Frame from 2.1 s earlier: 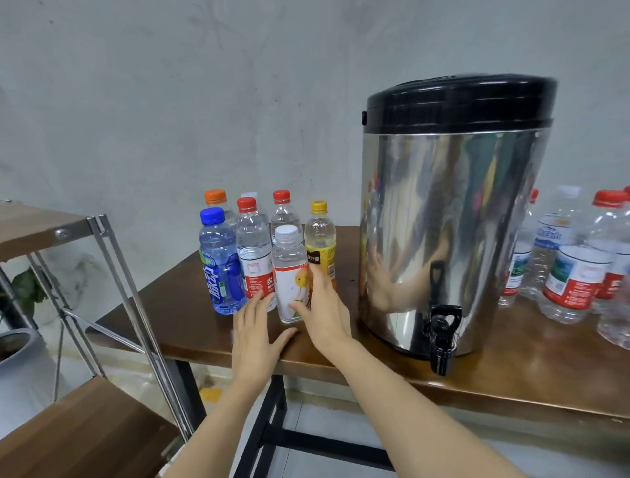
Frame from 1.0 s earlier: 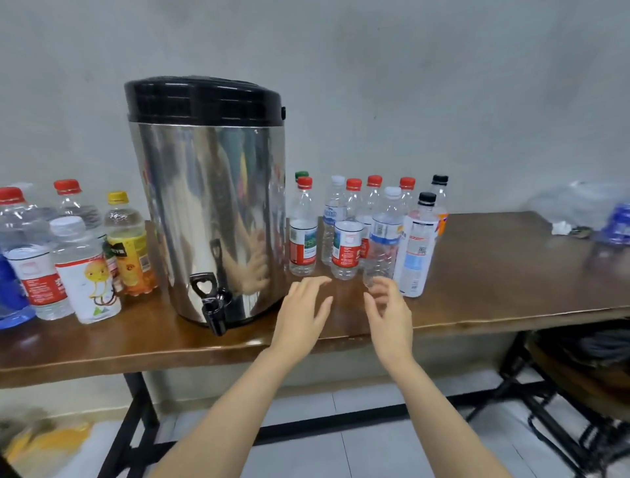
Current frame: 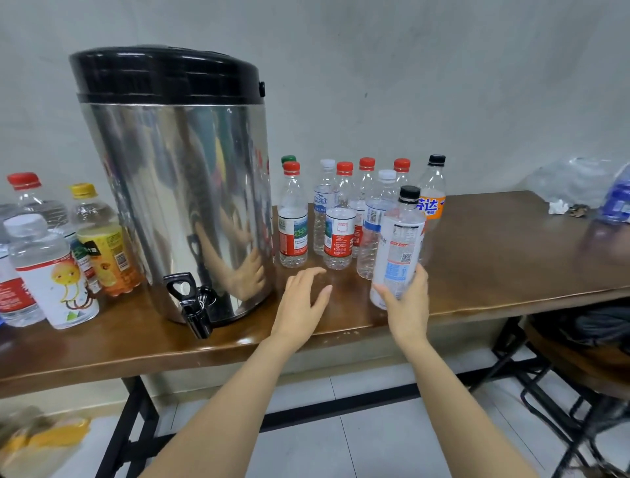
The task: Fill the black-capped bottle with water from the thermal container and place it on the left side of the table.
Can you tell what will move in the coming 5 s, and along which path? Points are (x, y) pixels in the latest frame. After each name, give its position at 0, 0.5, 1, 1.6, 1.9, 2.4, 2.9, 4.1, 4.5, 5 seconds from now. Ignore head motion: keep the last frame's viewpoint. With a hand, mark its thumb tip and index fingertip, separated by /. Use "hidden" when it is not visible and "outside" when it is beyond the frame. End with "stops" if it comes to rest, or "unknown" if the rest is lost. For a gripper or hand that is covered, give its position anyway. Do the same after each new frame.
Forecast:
white-labeled plastic bottle: (399, 251) (247, 330) (196, 420) (193, 449) (187, 429) (194, 418) (189, 421) stops
black bottle cap: (409, 193) (243, 256) (209, 346) (223, 338) (263, 325) (269, 317) hidden hidden hidden hidden
black tap lever: (180, 287) (180, 287) (180, 287) (180, 287) (180, 287) (180, 287) (182, 283) (202, 303) stops
left hand: (329, 285)/(325, 268) (287, 329)/(251, 294) (259, 403)/(224, 357) (242, 422)/(213, 386) (232, 397)/(188, 352) (242, 385)/(198, 341) stops
right hand: (376, 285)/(409, 262) (282, 358)/(275, 320) (201, 334)/(239, 334) (238, 338)/(227, 319) (267, 322)/(265, 306) (273, 313)/(272, 299) (171, 289)/(169, 265) (215, 307)/(213, 309) stops

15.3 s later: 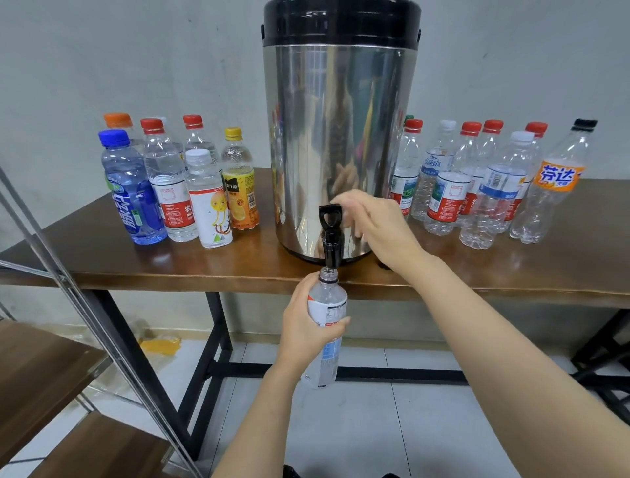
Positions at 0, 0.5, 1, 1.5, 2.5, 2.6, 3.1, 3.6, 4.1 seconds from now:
white-labeled plastic bottle: (325, 330) (308, 333) (303, 331) (292, 333) (265, 330) (263, 330) (256, 326) (242, 307) (244, 212)
black bottle cap: hidden (388, 258) (378, 243) (303, 263) (276, 265) (274, 272) (265, 260) (237, 236) (243, 149)
left hand: (348, 318)/(324, 274) (331, 329)/(307, 286) (328, 323)/(298, 279) (319, 325)/(284, 277) (294, 320)/(260, 272) (292, 319)/(258, 272) (286, 316)/(250, 269) (272, 289)/(225, 246) (237, 201)/(188, 176)
right hand: (345, 197)/(333, 209) (381, 261)/(383, 249) (371, 251)/(368, 238) (306, 272)/(289, 259) (256, 270)/(265, 260) (252, 268)/(270, 258) (249, 268)/(263, 256) (280, 265)/(274, 234) (221, 244)/(259, 197)

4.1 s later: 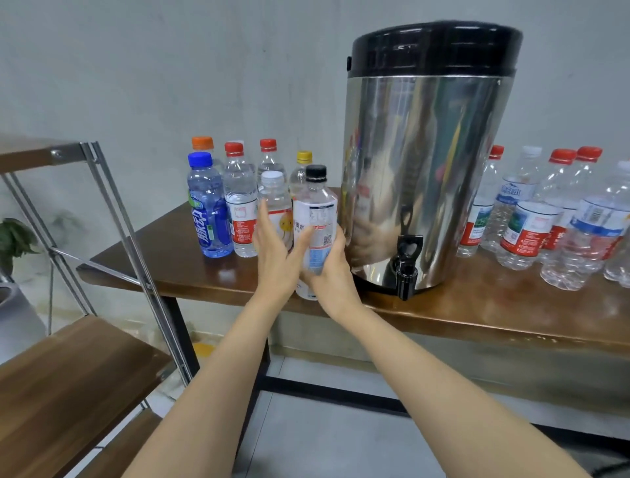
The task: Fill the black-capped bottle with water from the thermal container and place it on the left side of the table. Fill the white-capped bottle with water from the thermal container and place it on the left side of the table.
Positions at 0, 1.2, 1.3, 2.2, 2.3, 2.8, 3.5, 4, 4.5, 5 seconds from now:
white-labeled plastic bottle: (315, 235) (310, 213) stops
black bottle cap: (316, 172) (310, 159) stops
clear bottle with blue label: (594, 225) (594, 225) (594, 225) (594, 225) (598, 225) (587, 234) (467, 354) (419, 389) (401, 394) (400, 366)
white bottle cap: (624, 167) (624, 167) (624, 167) (624, 167) (629, 168) (621, 172) (492, 279) (451, 329) (447, 300) (465, 306)
left hand: (312, 225)/(265, 198) (315, 268)/(318, 251) (343, 267)/(350, 246) (508, 263)/(499, 247) (513, 264)/(505, 248) (520, 271)/(510, 255) (487, 356)/(458, 299) (449, 385)/(423, 340) (430, 381)/(399, 338) (424, 345)/(394, 304)
right hand: (290, 265)/(329, 220) (348, 274)/(340, 265) (383, 275)/(372, 267) (561, 254)/(622, 245) (551, 251)/(616, 245) (543, 266)/(589, 254) (498, 309)/(493, 319) (421, 311)/(456, 326) (435, 302)/(426, 288) (458, 305)/(450, 293)

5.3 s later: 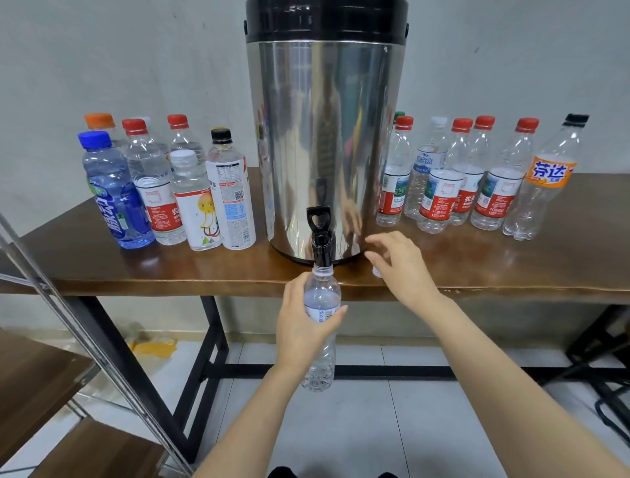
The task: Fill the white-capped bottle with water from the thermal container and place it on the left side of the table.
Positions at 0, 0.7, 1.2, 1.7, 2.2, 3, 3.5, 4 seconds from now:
black tap lever: (318, 219) (320, 221) (326, 243) (333, 237) stops
right hand: (368, 252)/(365, 239) (309, 222)/(312, 219) (304, 255)/(325, 252) (337, 249)/(338, 251) (340, 246)/(338, 245) stops

